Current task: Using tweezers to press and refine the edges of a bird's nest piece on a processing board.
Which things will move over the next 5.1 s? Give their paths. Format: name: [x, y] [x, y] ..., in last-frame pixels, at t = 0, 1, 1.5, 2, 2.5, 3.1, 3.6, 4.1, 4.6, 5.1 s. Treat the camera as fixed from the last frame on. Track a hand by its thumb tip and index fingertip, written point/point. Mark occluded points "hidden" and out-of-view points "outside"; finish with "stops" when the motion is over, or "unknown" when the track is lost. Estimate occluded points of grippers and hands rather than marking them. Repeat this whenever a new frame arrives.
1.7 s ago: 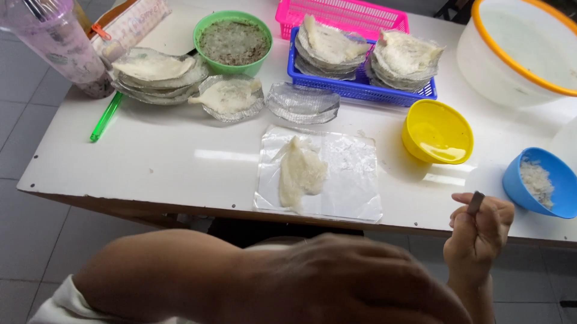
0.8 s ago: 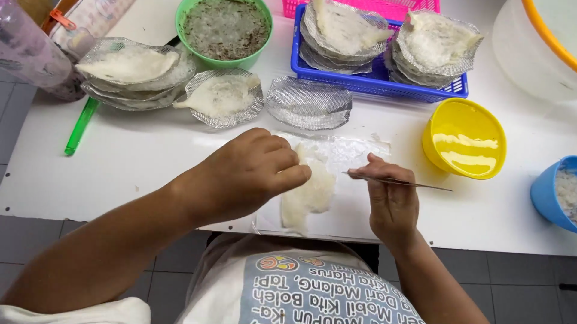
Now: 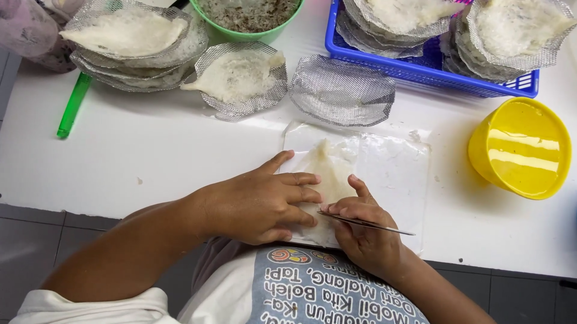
metal tweezers: [367, 224] [359, 226] [359, 228] [359, 225] [365, 227] [383, 230] [568, 166] [399, 220] [407, 217] [389, 223]
left hand: [293, 237]/[312, 227] [292, 233]/[314, 226] [293, 232]/[314, 227] [291, 232]/[314, 226] [291, 234]/[313, 227] [290, 233]/[315, 227] [312, 225]/[333, 202] [314, 234]/[341, 211] stops
right hand: [336, 219]/[346, 215] [333, 218]/[339, 216] [335, 218]/[339, 217] [336, 214]/[340, 214] [340, 216]/[346, 219] [352, 220]/[361, 224] [570, 163]/[563, 160] [366, 211]/[379, 213] [371, 206]/[384, 207] [361, 213]/[369, 213]

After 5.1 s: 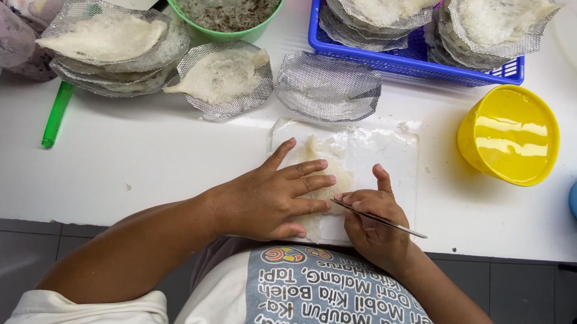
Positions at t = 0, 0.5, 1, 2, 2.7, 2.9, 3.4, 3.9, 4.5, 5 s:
metal tweezers: [379, 219] [374, 221] [376, 221] [377, 221] [378, 221] [375, 219] [374, 219] [388, 218] [457, 216] [354, 217]
left hand: [305, 233]/[329, 208] [306, 234]/[328, 207] [305, 235]/[327, 207] [304, 235]/[325, 207] [303, 234]/[325, 207] [304, 234]/[325, 208] [304, 235]/[325, 208] [303, 234]/[324, 208] [304, 211]/[306, 206] [289, 228]/[300, 223]
right hand: [351, 210]/[358, 210] [350, 210]/[354, 211] [352, 209]/[356, 211] [354, 208]/[358, 211] [351, 208]/[357, 211] [351, 208]/[355, 210] [349, 208]/[354, 210] [358, 211]/[368, 212] [433, 208]/[432, 201] [324, 215]/[331, 211]

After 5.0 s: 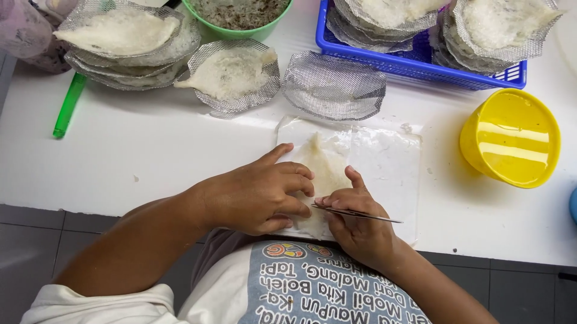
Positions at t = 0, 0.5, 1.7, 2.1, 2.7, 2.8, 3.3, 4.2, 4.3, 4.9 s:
metal tweezers: [357, 213] [362, 217] [363, 232] [365, 234] [365, 236] [366, 236] [362, 236] stops
right hand: [328, 210]/[335, 207] [336, 209]/[343, 211] [334, 221]/[341, 221] [338, 221]/[345, 224] [338, 224]/[344, 229] stops

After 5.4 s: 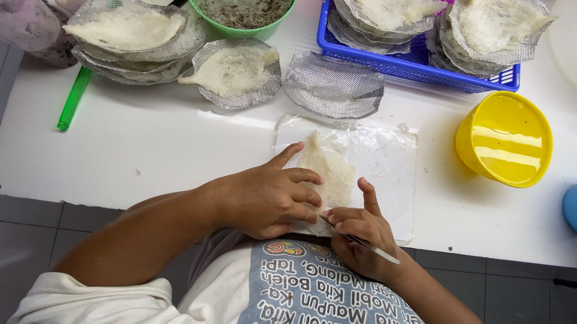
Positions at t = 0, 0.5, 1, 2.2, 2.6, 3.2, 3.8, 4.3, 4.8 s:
metal tweezers: [360, 240] [362, 237] [447, 251] [407, 201] [390, 209] [396, 218] [380, 217] stops
left hand: [301, 224]/[311, 223] [300, 224]/[310, 223] [296, 228]/[310, 226] [307, 214]/[336, 206] [307, 228]/[341, 208] stops
right hand: [338, 226]/[342, 231] [342, 222]/[346, 230] [408, 225]/[425, 233] [370, 197]/[387, 195] [359, 203]/[370, 201] [363, 206]/[374, 211] [355, 205]/[364, 206] stops

